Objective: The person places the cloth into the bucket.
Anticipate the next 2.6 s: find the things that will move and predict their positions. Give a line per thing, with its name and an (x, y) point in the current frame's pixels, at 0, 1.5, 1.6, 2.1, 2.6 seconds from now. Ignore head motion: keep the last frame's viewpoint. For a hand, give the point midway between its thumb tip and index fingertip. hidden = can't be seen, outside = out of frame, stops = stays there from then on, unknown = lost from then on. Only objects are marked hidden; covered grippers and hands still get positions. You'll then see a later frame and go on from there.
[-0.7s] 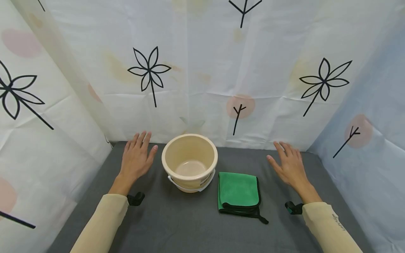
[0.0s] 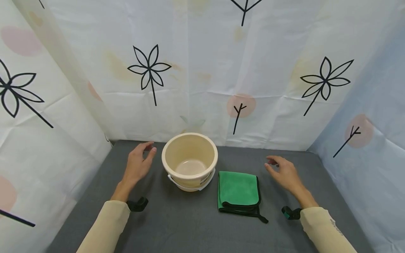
green cloth with black trim: (239, 191) (238, 191) (239, 189) (247, 164) (230, 133)
left hand: (152, 146) (167, 147) stops
right hand: (266, 163) (245, 184) (246, 183) (255, 159) (239, 128)

